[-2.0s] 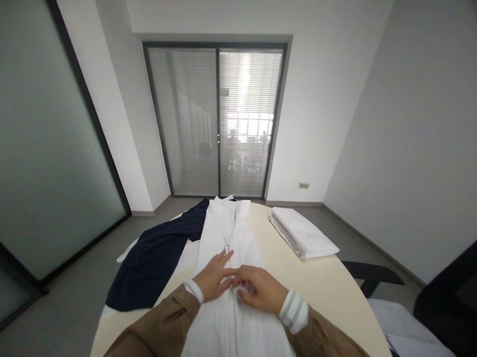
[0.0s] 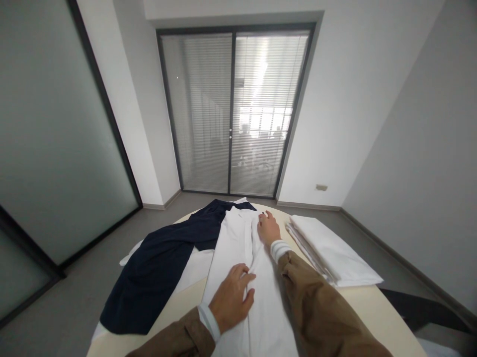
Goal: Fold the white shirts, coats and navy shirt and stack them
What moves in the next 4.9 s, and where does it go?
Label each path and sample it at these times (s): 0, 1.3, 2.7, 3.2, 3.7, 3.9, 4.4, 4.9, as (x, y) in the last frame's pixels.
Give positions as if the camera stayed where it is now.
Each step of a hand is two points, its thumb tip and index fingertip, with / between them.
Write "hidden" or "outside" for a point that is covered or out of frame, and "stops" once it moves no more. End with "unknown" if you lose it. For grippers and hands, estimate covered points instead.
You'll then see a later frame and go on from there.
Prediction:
white shirt: (243, 278) (239, 277) (246, 277) (243, 280) (246, 286) (247, 293) (251, 330) outside
left hand: (250, 292)/(257, 277) (250, 290)/(252, 266) (247, 291)/(255, 272) (223, 250)/(222, 240) (224, 247)/(224, 242) (226, 252)/(226, 243) (211, 275)/(214, 261) (213, 289)/(208, 284)
right hand: (259, 221)/(259, 216) (239, 214)/(237, 205) (261, 229)/(272, 216) unknown

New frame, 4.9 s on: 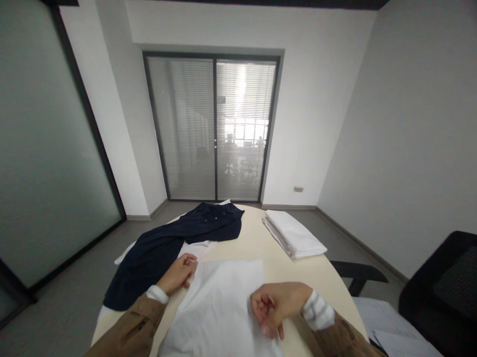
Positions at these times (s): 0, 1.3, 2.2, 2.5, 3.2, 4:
white shirt: (222, 309) (237, 287) (237, 290) (238, 288) (237, 285) (237, 289)
left hand: (202, 261)/(198, 261) (220, 260)/(217, 244) (214, 251)/(212, 248) (214, 249)/(214, 247) (216, 254)/(213, 252) (209, 257)/(202, 266)
right hand: (270, 342)/(262, 324) (256, 256)/(256, 240) (256, 250)/(253, 246) (257, 247)/(252, 244) (257, 250)/(263, 237) (256, 255)/(257, 254)

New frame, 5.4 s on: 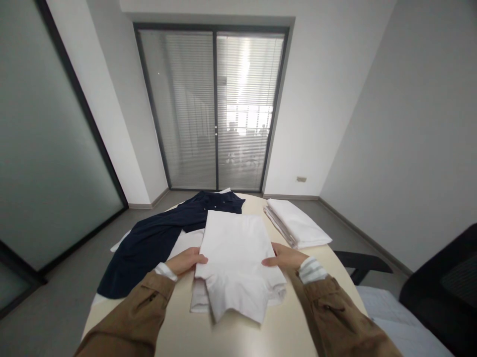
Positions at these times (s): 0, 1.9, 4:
white shirt: (237, 262) (240, 291) (237, 285)
left hand: (210, 264)/(214, 265) (206, 245)/(206, 233) (209, 233)/(205, 225)
right hand: (264, 263)/(254, 252) (267, 238)/(265, 236) (265, 226)/(252, 234)

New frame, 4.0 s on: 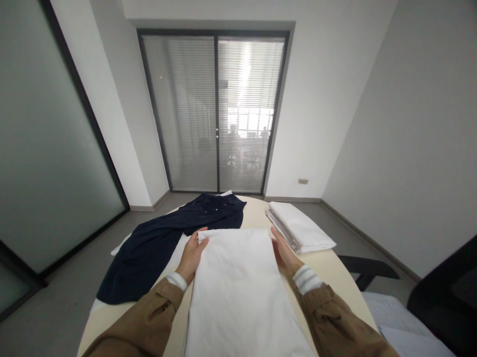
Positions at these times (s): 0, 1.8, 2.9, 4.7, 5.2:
white shirt: (240, 293) (243, 287) (240, 259) (241, 252) (242, 250)
left hand: (211, 238)/(207, 229) (214, 242)/(210, 235) (223, 287)/(230, 259) (216, 251)/(211, 236) (227, 261)/(208, 231)
right hand: (268, 230)/(255, 239) (263, 240)/(260, 233) (261, 276)/(254, 256) (276, 246)/(266, 242) (270, 248)/(274, 226)

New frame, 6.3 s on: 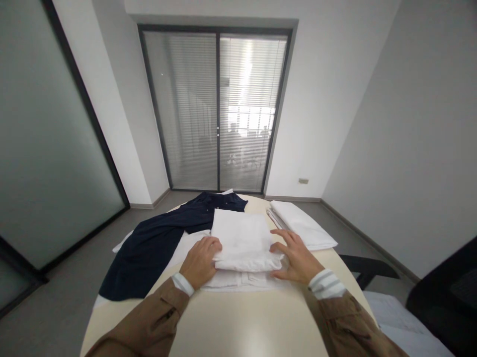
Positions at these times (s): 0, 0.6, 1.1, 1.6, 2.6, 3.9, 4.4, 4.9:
white shirt: (244, 248) (242, 250) (243, 250) (243, 267) (241, 284) (245, 291) stops
left hand: (216, 261)/(223, 252) (222, 280)/(225, 277) (229, 294)/(222, 287) (235, 294)/(242, 258) (237, 251)/(237, 236) (212, 237)/(213, 228) (216, 234)/(216, 230) (214, 235)/(215, 235)
right hand: (272, 274)/(272, 252) (271, 280)/(268, 272) (262, 294)/(250, 267) (254, 292)/(244, 254) (240, 247)/(237, 234) (273, 232)/(269, 227) (273, 234)/(272, 233) (270, 240)/(272, 240)

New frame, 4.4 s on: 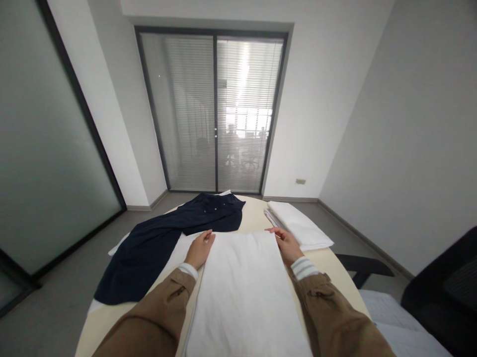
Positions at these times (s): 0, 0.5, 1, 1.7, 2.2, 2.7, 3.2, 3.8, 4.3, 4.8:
white shirt: (243, 293) (242, 294) (241, 289) (242, 277) (244, 260) (245, 258) (245, 263) stops
left hand: (213, 235)/(213, 231) (211, 236)/(212, 236) (211, 230)/(210, 230) (216, 234)/(213, 228) (221, 252)/(221, 232) (220, 250)/(219, 238) (212, 245)/(202, 248) (213, 238)/(210, 236) (209, 238)/(205, 241) (229, 264)/(236, 246)
right hand: (270, 235)/(269, 233) (266, 240)/(269, 240) (267, 234)/(263, 231) (262, 247)/(256, 235) (266, 250)/(263, 230) (266, 247)/(263, 234) (269, 248)/(269, 247) (265, 251)/(260, 242) (264, 248)/(259, 242) unknown

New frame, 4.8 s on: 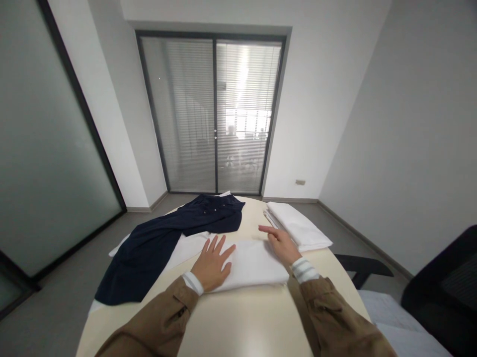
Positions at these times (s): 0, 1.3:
left hand: (228, 265)/(235, 247) (231, 254)/(227, 240)

